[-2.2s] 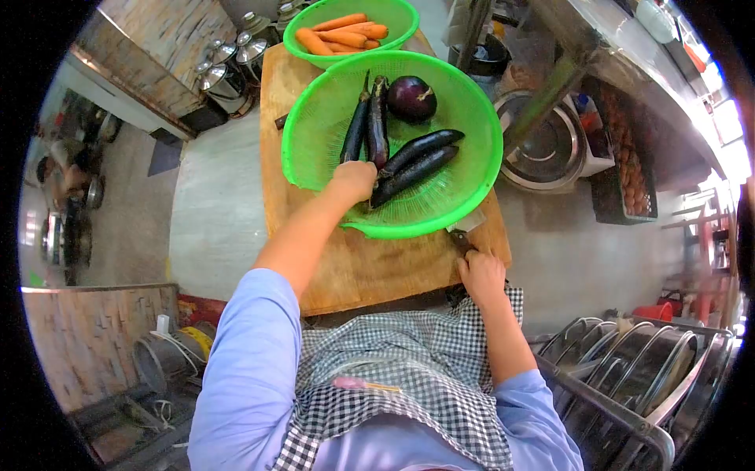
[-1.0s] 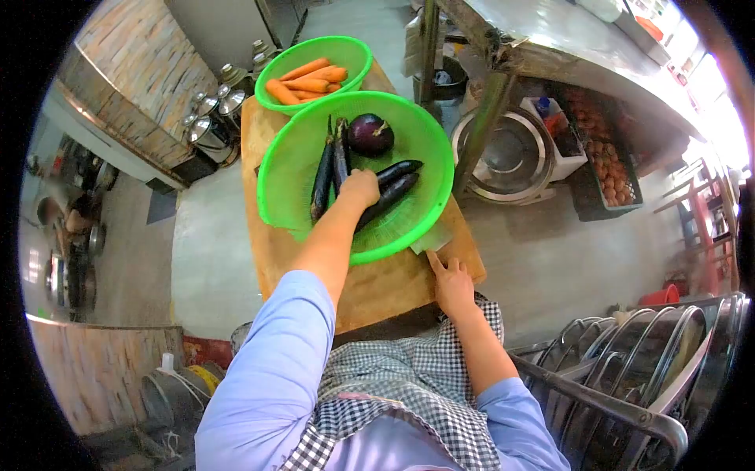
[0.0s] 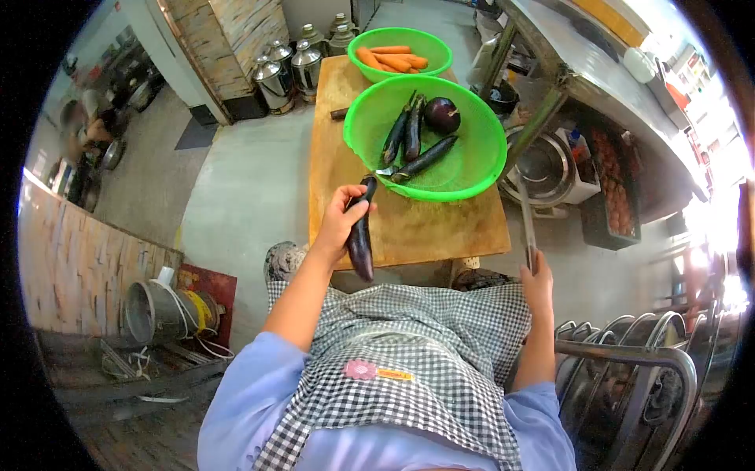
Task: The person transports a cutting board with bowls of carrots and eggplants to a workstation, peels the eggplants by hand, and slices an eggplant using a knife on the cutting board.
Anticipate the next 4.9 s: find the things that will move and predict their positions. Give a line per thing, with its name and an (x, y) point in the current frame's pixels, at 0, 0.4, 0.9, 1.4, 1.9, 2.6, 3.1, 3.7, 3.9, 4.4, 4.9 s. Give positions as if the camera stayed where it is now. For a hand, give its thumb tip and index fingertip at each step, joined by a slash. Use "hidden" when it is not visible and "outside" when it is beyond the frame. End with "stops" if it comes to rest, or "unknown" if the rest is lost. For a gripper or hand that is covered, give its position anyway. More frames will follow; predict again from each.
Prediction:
dark purple eggplant: (360, 230) (382, 232) (383, 227) (400, 178) (379, 188) (368, 222) stops
dark purple eggplant: (426, 158) (426, 158) (426, 158) (426, 158) (426, 158) (426, 158) (451, 142) (365, 226) (361, 231) (392, 190) (354, 206)
steel cleaver with dark handle: (527, 224) (492, 186) (388, 186) (442, 149) (479, 169) (505, 193) (512, 201) (401, 180) (391, 174) (481, 155) (507, 200)
left hand: (364, 205)/(364, 188) (396, 199)/(399, 191) (391, 186)/(396, 166) (417, 170)/(421, 161) (407, 179)/(401, 177) (414, 156)/(424, 151) (440, 148)/(458, 142) (393, 164)/(405, 159) (410, 193)/(412, 168) (432, 162)/(429, 159) (397, 224)/(407, 218)
right hand: (524, 267)/(537, 248) (485, 245)/(490, 230) (455, 229)/(452, 187) (484, 187)/(482, 171) (486, 218)/(490, 209) (495, 233)/(497, 235) (498, 243)/(500, 240) (464, 229)/(467, 187) (459, 228)/(461, 185) (493, 205)/(497, 196) (500, 246)/(501, 249)

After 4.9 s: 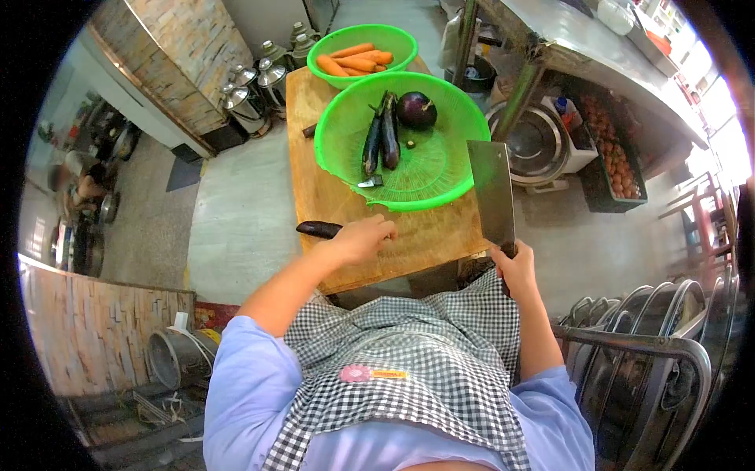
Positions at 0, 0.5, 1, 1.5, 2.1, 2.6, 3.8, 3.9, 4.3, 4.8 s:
dark purple eggplant: (336, 232) (363, 228) stops
dark purple eggplant: (372, 144) (372, 144) (372, 144) (374, 148) (373, 224) (365, 273) (370, 210) stops
dark purple eggplant: (389, 132) (389, 132) (389, 132) (389, 132) (389, 132) (389, 132) (389, 132) (389, 132) (389, 143) (361, 180)
steel cleaver with dark handle: (493, 197) (496, 204) (515, 197) (515, 192) (413, 183) (351, 201) (525, 203) (530, 201) (528, 197) (491, 183)
left hand: (383, 242)/(391, 234) (400, 245)/(408, 240) (438, 198)/(459, 187) (381, 147)/(373, 144) (389, 182)/(387, 190) (384, 228)/(389, 236) (386, 152)/(383, 138) (386, 129)/(376, 118) (394, 128)/(384, 125) (389, 150)/(376, 141)
right hand: (492, 248)/(495, 249) (490, 253)/(495, 259) (504, 244)/(507, 253) (506, 240)/(506, 245) (453, 228)/(454, 205) (429, 236)/(421, 199) (513, 250)/(516, 262) (523, 246)/(519, 255) (528, 240)/(518, 248) (481, 241)/(483, 244)

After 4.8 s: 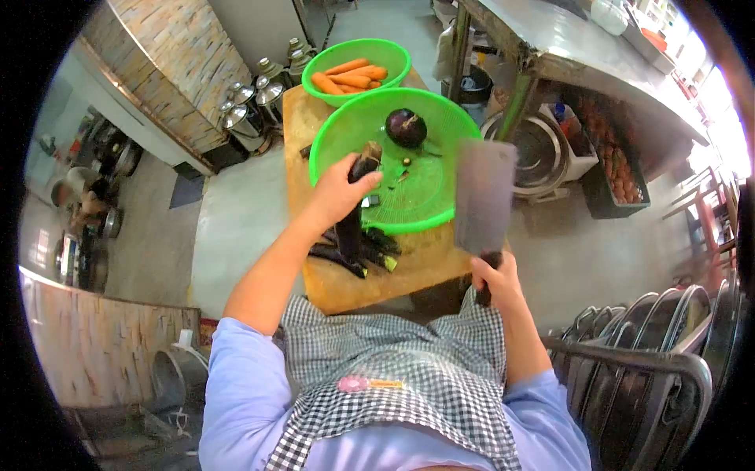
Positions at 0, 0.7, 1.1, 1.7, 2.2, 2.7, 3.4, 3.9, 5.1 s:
dark purple eggplant: (352, 206) (340, 294) (328, 265) (334, 301) (327, 298) (334, 298) (370, 321) (383, 290) (351, 295)
steel cleaver with dark handle: (484, 203) (331, 247) (449, 175) (479, 235) (470, 234) (470, 234) (470, 234) (470, 234) (465, 239)
small metal peeler: (370, 201) (370, 201) (370, 201) (370, 201) (370, 201) (373, 206) (480, 271) (442, 286) hidden
left hand: (378, 175)/(366, 166) (372, 249)/(376, 232) (342, 224)/(340, 217) (298, 247)/(312, 247) (288, 254)/(306, 255) (310, 249)/(329, 255) (318, 280)/(338, 282) (324, 273)/(340, 275) (349, 316)/(364, 307)
right hand: (474, 262)/(478, 264) (414, 282)/(402, 247) (467, 234)/(473, 219) (455, 265)/(472, 247) (392, 217)/(388, 205) (382, 203)/(375, 195) (477, 266)/(474, 271) (446, 286)/(436, 276) (423, 304)/(426, 299)

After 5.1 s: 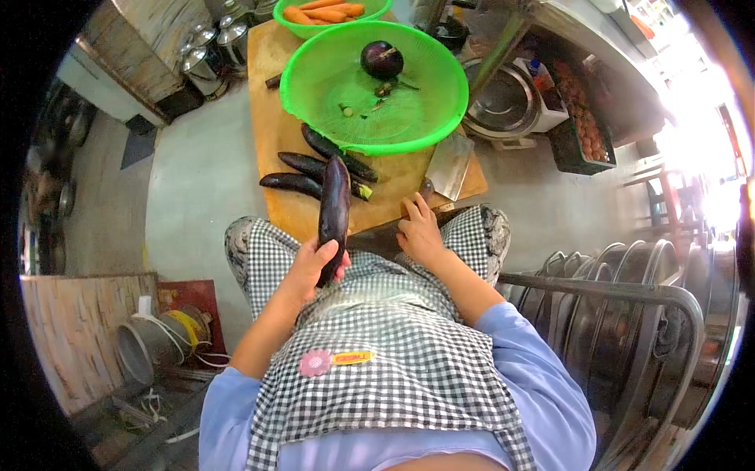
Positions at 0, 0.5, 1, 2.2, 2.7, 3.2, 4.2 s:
dark purple eggplant: (334, 219) (336, 220) (322, 194) (351, 160) (348, 161) (357, 168) (339, 135)
small metal peeler: hidden hidden (420, 176) (388, 147) (395, 155) (366, 184) (428, 92)
left hand: (334, 242)/(346, 235) (337, 238)/(347, 236) (313, 216)/(337, 224) (331, 142)/(363, 147) (328, 141)/(358, 150) (341, 142)/(367, 151) (325, 105)/(347, 120)
right hand: (404, 234)/(407, 229) (436, 228)/(436, 222) (429, 183)/(433, 180) (392, 161)/(377, 152) (393, 157)/(393, 154) (360, 200)/(372, 198) (421, 88)/(424, 91)

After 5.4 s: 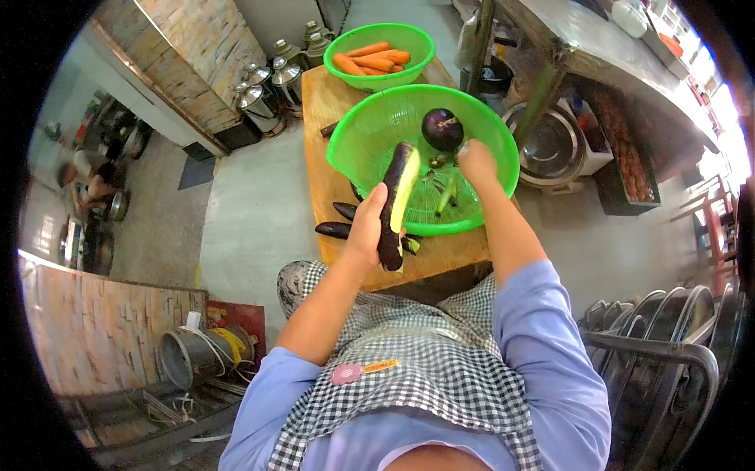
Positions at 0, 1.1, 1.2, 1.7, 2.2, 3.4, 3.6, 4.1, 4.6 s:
dark purple eggplant: (395, 205) (409, 208) (379, 199) (397, 202) (402, 207) (402, 214) (388, 201) (389, 200) (402, 216)
small metal peeler: (464, 150) (447, 141) (459, 139) (414, 189) (440, 135) (435, 135) (455, 132) (408, 196) (450, 137)
left hand: (381, 185)/(399, 195) (392, 192)/(416, 193) (371, 181)/(391, 190) (379, 173)/(411, 181) (388, 184)/(411, 201) (390, 183)/(416, 207) (376, 168)/(398, 188) (372, 168)/(403, 176) (384, 181)/(409, 198)
right hand: (456, 151)/(464, 151) (441, 147)/(448, 147) (449, 145)/(456, 145) (403, 199)/(415, 193) (431, 139)/(438, 142) (428, 139)/(432, 141) (446, 132)/(445, 136) (398, 207)/(405, 194) (443, 135)/(448, 139)

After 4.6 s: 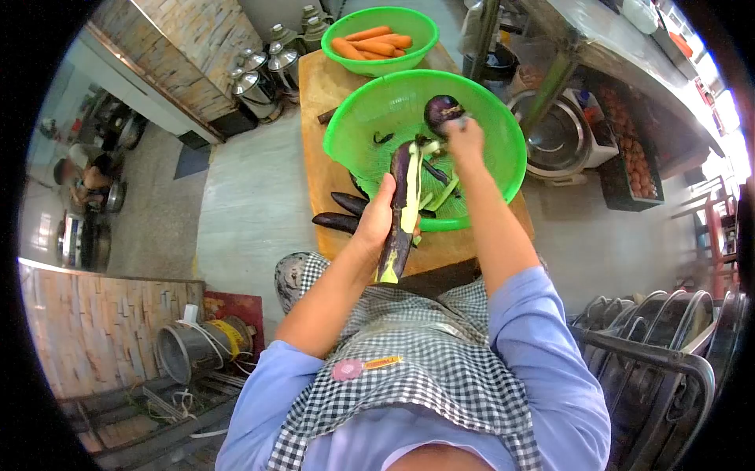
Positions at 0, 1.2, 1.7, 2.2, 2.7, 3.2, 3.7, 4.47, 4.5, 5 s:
dark purple eggplant: (403, 211) (390, 191) (376, 178) (407, 179) (422, 184) (421, 173) (418, 156) (428, 150) (425, 145) (380, 121)
small metal peeler: (454, 126) (416, 164) (457, 152) (454, 136) (481, 136) (477, 123) (464, 122) (489, 127) (490, 127) (455, 153)
left hand: (384, 174)/(411, 192) (369, 162)/(396, 174) (358, 153)/(373, 153) (384, 156)/(420, 159) (416, 172)/(431, 176) (428, 168)/(414, 144) (420, 174)/(408, 133) (416, 161)/(424, 130) (417, 158)/(419, 127) (373, 113)/(378, 103)
right hand: (447, 124)/(453, 128) (411, 170)/(415, 167) (452, 149)/(447, 149) (445, 138)/(441, 133) (470, 126)/(467, 134) (464, 116)/(461, 121) (458, 120)/(453, 121) (480, 118)/(483, 123) (482, 121)/(486, 124) (454, 155)/(440, 143)

